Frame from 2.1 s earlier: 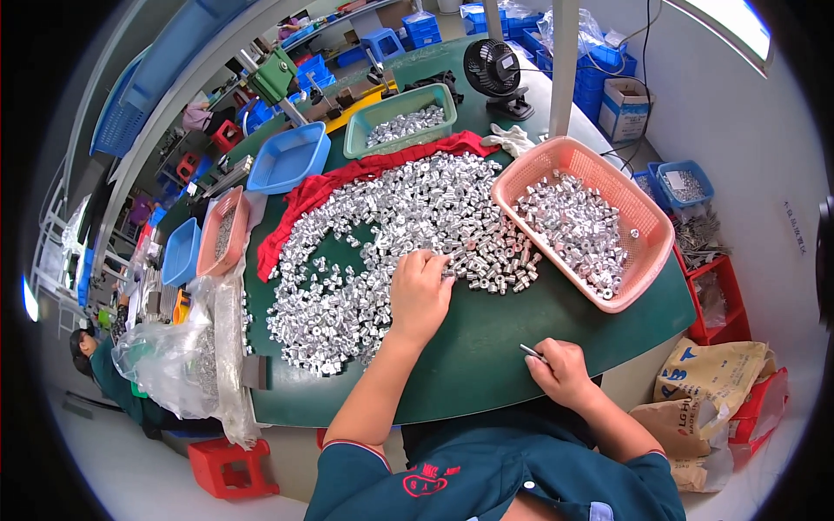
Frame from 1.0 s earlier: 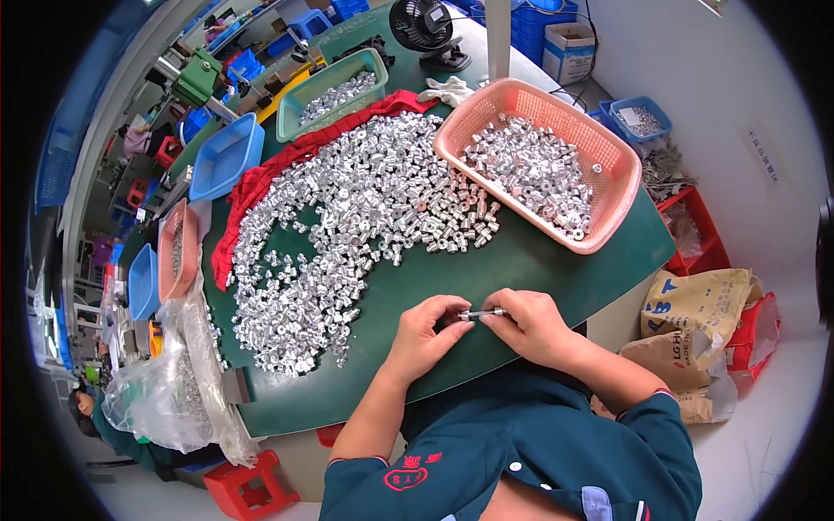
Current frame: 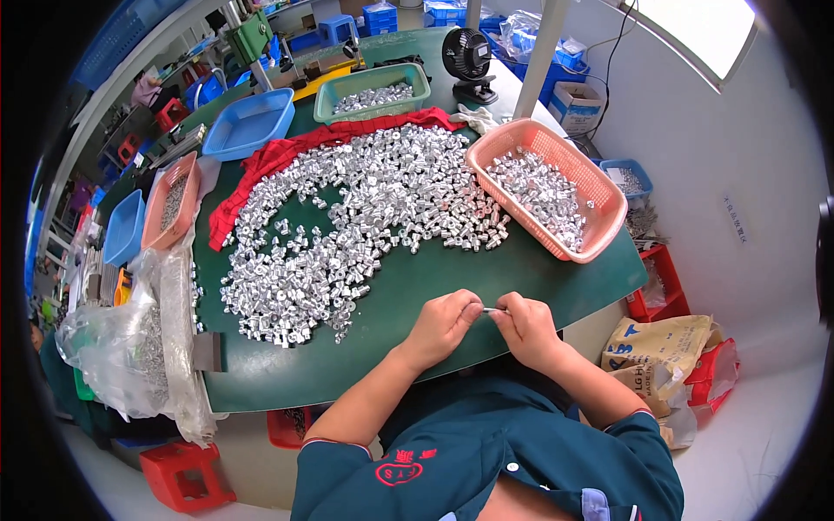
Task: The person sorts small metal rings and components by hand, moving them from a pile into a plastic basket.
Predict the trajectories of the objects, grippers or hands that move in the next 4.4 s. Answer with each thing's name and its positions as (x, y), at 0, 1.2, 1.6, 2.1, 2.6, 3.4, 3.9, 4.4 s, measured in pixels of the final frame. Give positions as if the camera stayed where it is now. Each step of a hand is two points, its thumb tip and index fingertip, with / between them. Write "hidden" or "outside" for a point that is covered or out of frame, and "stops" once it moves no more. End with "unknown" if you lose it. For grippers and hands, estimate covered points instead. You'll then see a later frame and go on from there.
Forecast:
thin metal pin tool: (494, 310) (506, 298) (493, 314) (489, 310) (481, 310) (478, 314) (491, 298) (486, 299)
small silver metal bushing: hidden hidden hidden (449, 294) (463, 314) (467, 314) hidden hidden
left hand: (483, 308)/(477, 309) (433, 274)/(444, 281) (421, 256)/(411, 241) (444, 293)/(452, 292) (457, 313)/(462, 305) (461, 303)/(469, 316) (466, 260)/(469, 256) (519, 217)/(526, 190)
right hand: (490, 314)/(500, 310) (511, 297)/(514, 304) (492, 316)/(502, 314) (491, 312)/(499, 312) (484, 309)/(491, 309) (471, 322)/(489, 314) (492, 299)/(503, 300) (483, 304)/(499, 302)

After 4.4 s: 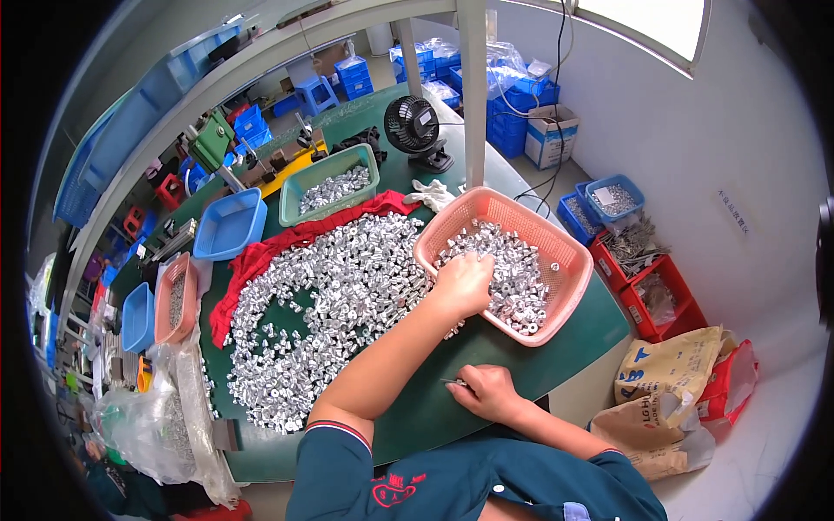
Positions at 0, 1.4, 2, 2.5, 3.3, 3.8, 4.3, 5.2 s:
thin metal pin tool: (453, 382) (456, 378) (454, 379) (454, 379) (426, 393) (429, 394) (430, 405) (427, 395)
small silver metal bushing: hidden hidden hidden (394, 339) (409, 394) (414, 396) (423, 406) hidden
left hand: (481, 294)/(486, 263) (383, 320)/(381, 304) (395, 338)/(396, 325) (392, 346)/(392, 332) (400, 391)/(409, 386) (409, 396)/(415, 386) (416, 395)/(423, 412) (396, 368)/(387, 361)
right hand: (451, 387)/(467, 383) (455, 381)/(466, 377) (453, 383)/(465, 378) (452, 385)/(465, 379) (430, 394)/(438, 392) (433, 394)/(441, 393) (423, 409)/(435, 401) unknown

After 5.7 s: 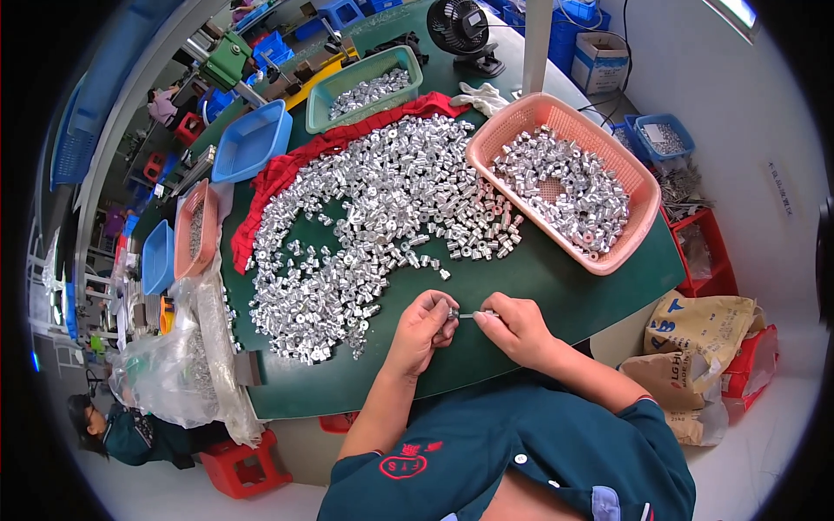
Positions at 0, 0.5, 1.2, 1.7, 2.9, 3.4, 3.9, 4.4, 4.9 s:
thin metal pin tool: (472, 315) (475, 319) (477, 319) (476, 321) (510, 295) (500, 312) (480, 311) (482, 309) (491, 298)
small silver metal bushing: (444, 274) (444, 274) (444, 274) (444, 274) (444, 274) (445, 287) (458, 307) (467, 309) (467, 298)
left hand: (444, 301)/(453, 306) (455, 309)/(461, 314) (462, 318)/(465, 309) (454, 302)/(462, 331) (431, 302)/(444, 308) (447, 287)/(446, 279) (447, 294)/(457, 292) (459, 303)/(470, 301) (460, 296)/(466, 293)
right hand: (478, 316)/(488, 314) (479, 321)/(490, 317) (482, 316)/(491, 320) (478, 325)/(492, 319) (517, 289)/(519, 306) (505, 311)/(513, 315) (485, 313)/(494, 313) (486, 312)/(497, 309) (498, 297)/(505, 305)

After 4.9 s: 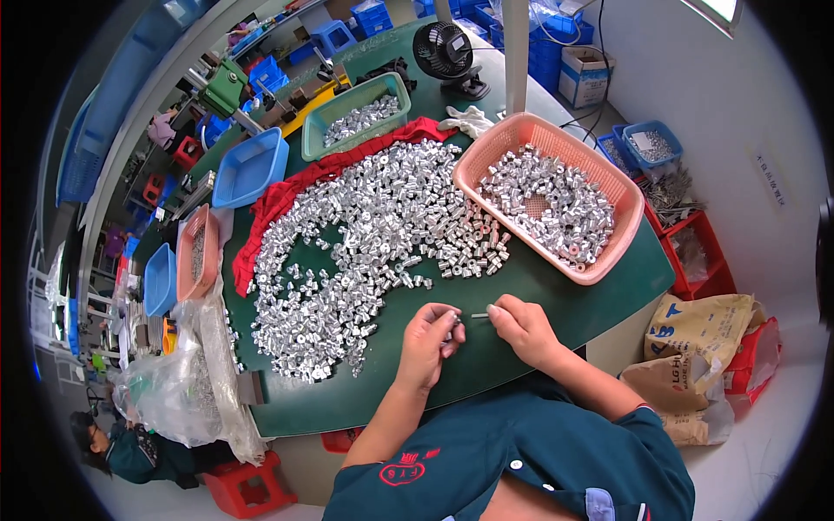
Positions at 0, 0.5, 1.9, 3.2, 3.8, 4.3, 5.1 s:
thin metal pin tool: (481, 315) (490, 321) (478, 330) (487, 329) (488, 329) (475, 337) (477, 340)
small silver metal bushing: hidden hidden hidden (417, 282) (451, 311) (460, 337) (459, 341)
left hand: (450, 315)/(456, 312) (521, 186)/(524, 182) (456, 339)/(453, 327) (417, 290)/(420, 289) (449, 315)/(444, 302) (463, 345)/(462, 330) (462, 341)/(463, 340)
right hand: (487, 314)/(495, 321) (488, 325)/(502, 322) (484, 332)/(493, 331) (488, 329)/(500, 331) (490, 330)/(501, 330) (479, 336)/(490, 335) (478, 343)/(489, 340)

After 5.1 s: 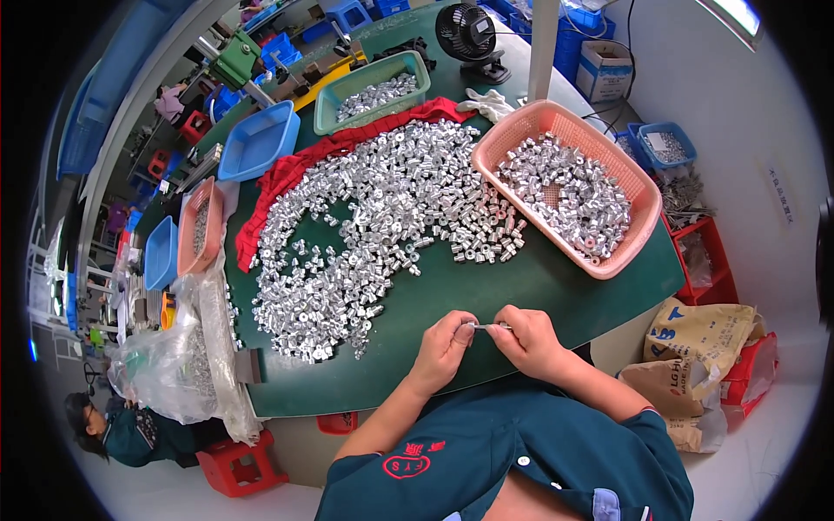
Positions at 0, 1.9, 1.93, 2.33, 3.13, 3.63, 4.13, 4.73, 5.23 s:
small silver metal bushing: hidden hidden hidden hidden (389, 306) (415, 310) (465, 318) (471, 322) (474, 326)
left hand: (472, 325)/(473, 325) (481, 336)/(472, 325) (482, 336)/(472, 325) (489, 337)/(480, 338) (390, 318)/(391, 310) (413, 313)/(408, 305) (452, 305)/(467, 312) (464, 311)/(472, 315) (472, 321)/(475, 330)
right hand: (489, 329)/(500, 327) (487, 320)/(502, 334) (488, 319)/(503, 334) (484, 327)/(494, 347) (508, 315)/(514, 323) (505, 319)/(511, 324) (487, 318)/(495, 318) (487, 319)/(496, 320) (486, 324)/(496, 325)

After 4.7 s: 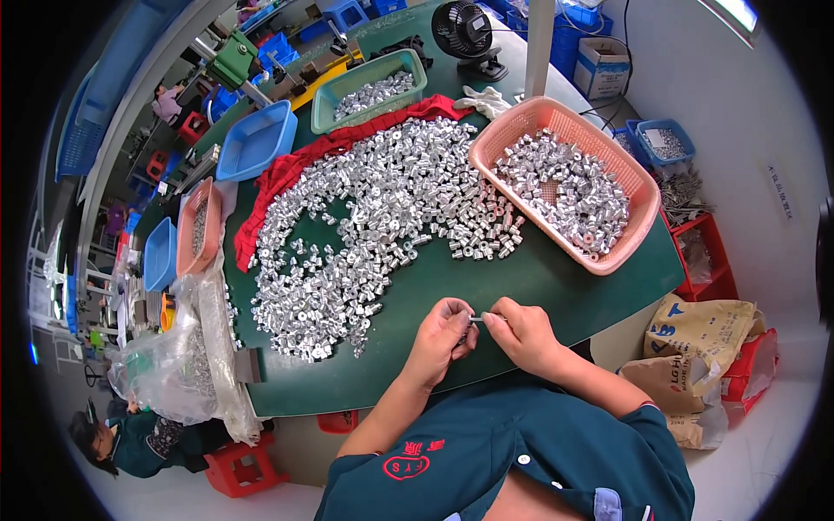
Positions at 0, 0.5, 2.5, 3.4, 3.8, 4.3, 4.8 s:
thin metal pin tool: (480, 319) (481, 322) (499, 310) (483, 324) (484, 321) (484, 327) (488, 331)
small silver metal bushing: hidden hidden (458, 277) (468, 325) (470, 322) (472, 327) (474, 330)
left hand: (462, 308)/(470, 312) (470, 318)/(473, 328) (460, 284)/(458, 270) (469, 333)/(472, 315) (475, 331)/(474, 313) (479, 330)/(474, 322) (469, 317)/(471, 342)
right hand: (486, 316)/(494, 317) (485, 321)/(495, 323) (501, 311)/(513, 310) (489, 323)/(498, 322) (493, 318)/(500, 327) (493, 324)/(501, 332) (490, 334)/(504, 331)

